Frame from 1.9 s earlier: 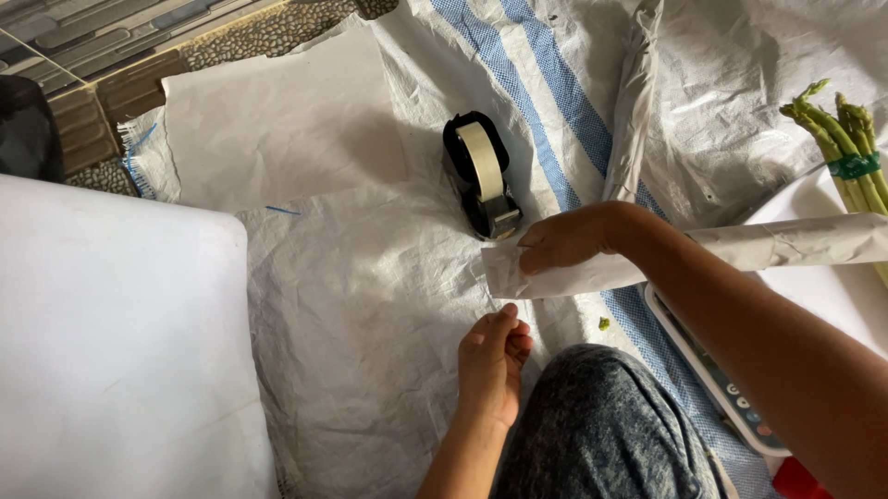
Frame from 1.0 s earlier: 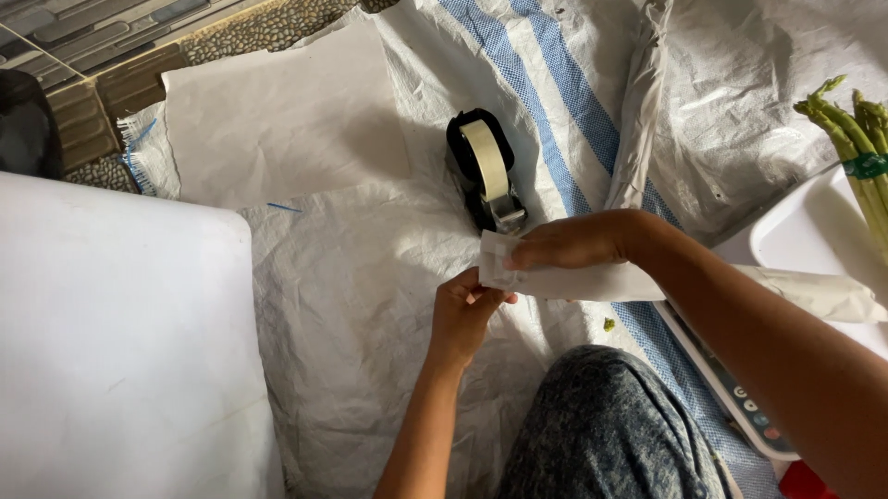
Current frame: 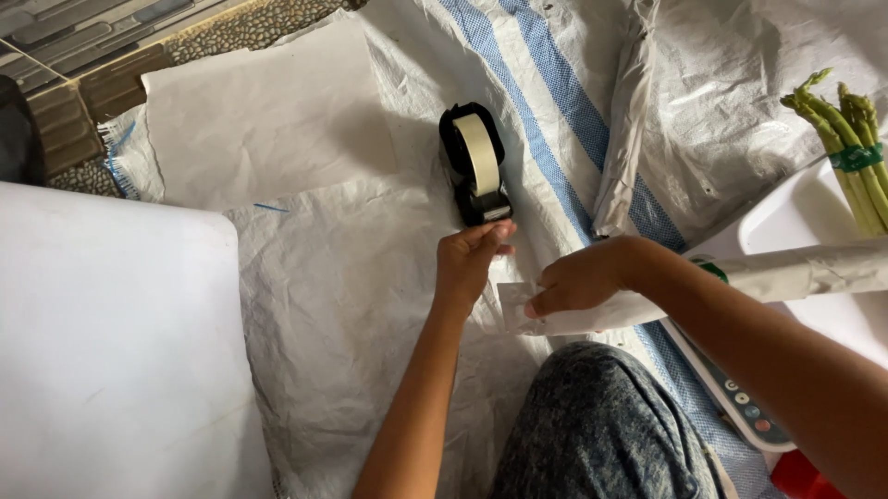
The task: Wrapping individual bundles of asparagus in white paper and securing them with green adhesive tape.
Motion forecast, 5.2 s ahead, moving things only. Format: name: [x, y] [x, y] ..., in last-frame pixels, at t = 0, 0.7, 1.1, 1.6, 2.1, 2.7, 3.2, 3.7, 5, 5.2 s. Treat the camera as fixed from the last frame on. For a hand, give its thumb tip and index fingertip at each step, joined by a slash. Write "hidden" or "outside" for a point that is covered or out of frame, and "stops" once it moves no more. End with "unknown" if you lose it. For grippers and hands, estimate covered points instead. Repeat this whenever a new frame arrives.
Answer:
paper-wrapped asparagus bundle with green tape: [708, 281] [711, 301] [714, 306] [719, 318] [759, 352] outside outside outside outside outside
left hand: [500, 230]/[507, 220] [504, 215]/[503, 218] [506, 218]/[503, 219] [507, 223]/[503, 223] [521, 213]/[521, 201] [629, 368]/[631, 345] outside outside outside outside
right hand: [529, 306]/[562, 309] [527, 332]/[564, 328] [533, 337]/[565, 331] [532, 327]/[570, 338] [556, 340]/[585, 356] [691, 445]/[725, 473] outside outside outside outside

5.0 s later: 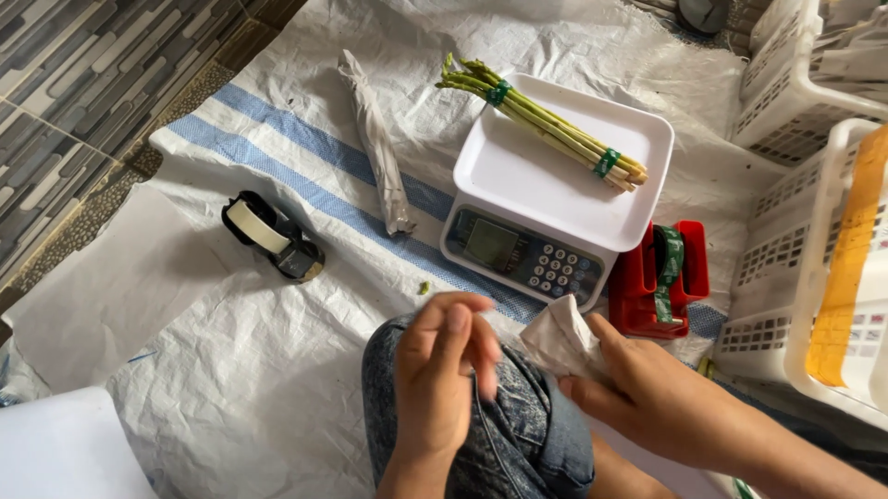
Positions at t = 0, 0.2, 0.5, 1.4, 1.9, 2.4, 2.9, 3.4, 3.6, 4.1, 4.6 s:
paper-wrapped asparagus bundle with green tape: [652, 437] [636, 444] [631, 451] [688, 324] [628, 313] [589, 341] [523, 391] [552, 469] [560, 432] [614, 443] [614, 442]
left hand: [472, 318]/[500, 306] [552, 363]/[541, 303] [565, 352]/[596, 343] [532, 352]/[599, 351] [458, 401]/[502, 337] [508, 404]/[446, 336] [418, 366]/[409, 333] [547, 497]/[554, 422] [500, 463]/[496, 357] [532, 467]/[510, 461] [526, 468]/[510, 456]
right hand: [572, 391]/[577, 360] [564, 404]/[562, 377] [567, 415]/[571, 396] [718, 262]/[691, 249] [719, 237]/[700, 233] [688, 285]/[666, 266] [638, 496]/[602, 481] outside/[542, 423] [593, 477]/[574, 404] [609, 445]/[585, 387] [600, 449]/[580, 386]

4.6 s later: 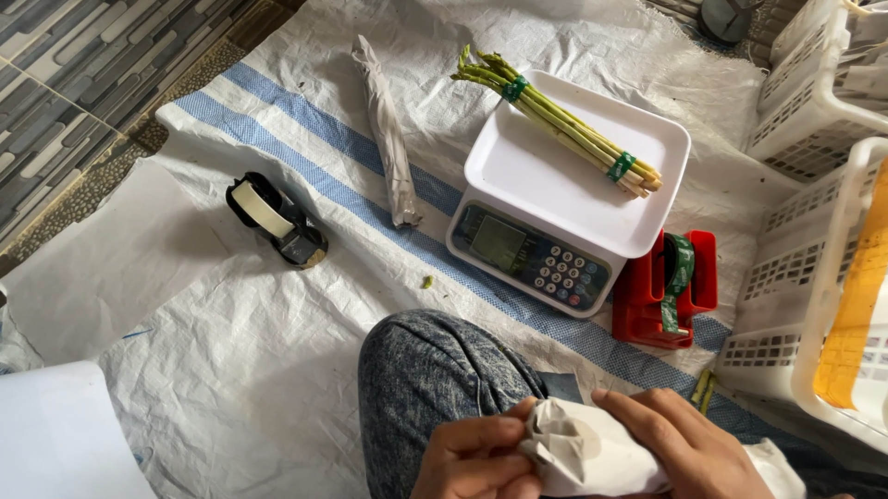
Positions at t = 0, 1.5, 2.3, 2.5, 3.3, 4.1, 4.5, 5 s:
paper-wrapped asparagus bundle with green tape: [631, 455] [633, 458] [576, 451] [555, 442] [506, 429] [483, 436] [475, 441] [508, 465]
left hand: [540, 475]/[525, 461] [550, 475]/[541, 463] [523, 451]/[534, 411] [508, 439]/[508, 415] [457, 406]/[458, 387] [422, 416]/[427, 398] [421, 423]/[428, 406] [455, 480]/[446, 464]
right hand: [613, 460]/[596, 394] [600, 488]/[597, 401] [577, 482]/[547, 366] [561, 475]/[521, 369] [505, 434]/[481, 358] [507, 450]/[482, 377] [481, 462]/[469, 365] [537, 468]/[528, 417]

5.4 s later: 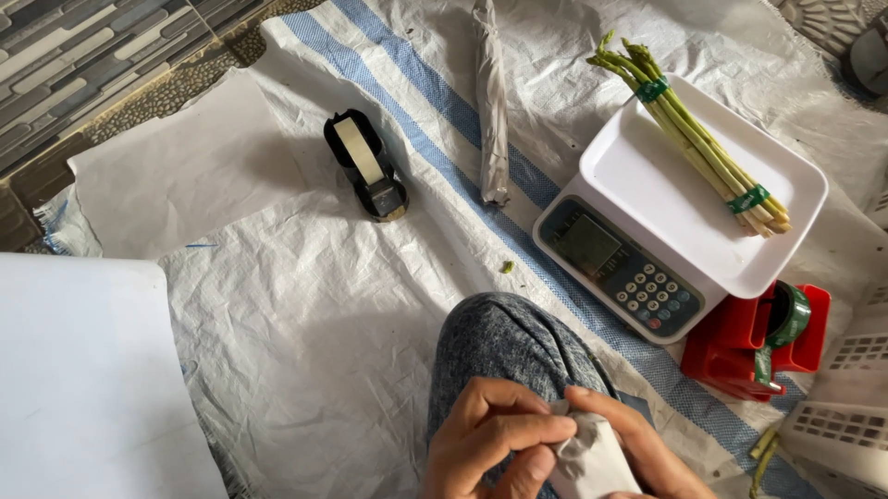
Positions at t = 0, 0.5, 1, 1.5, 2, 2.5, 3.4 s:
paper-wrapped asparagus bundle with green tape: [594, 460] [560, 423] [501, 248] [485, 238] [488, 240] [531, 259] [544, 321]
black tape dispenser: [365, 165] [365, 165] [365, 165] [365, 165] [339, 162] [345, 150] [345, 145]
left hand: [551, 450]/[567, 435] [494, 399]/[506, 372] [410, 235]/[403, 217] [413, 221]/[412, 207] [399, 208]/[376, 210] [382, 196]/[369, 188] [378, 189]/[389, 192]
right hand: [594, 479]/[575, 396] [571, 440]/[530, 351] [407, 191]/[410, 196] [395, 183]/[397, 191] [390, 184]/[392, 195] [432, 211]/[433, 228] [461, 281]/[456, 290]

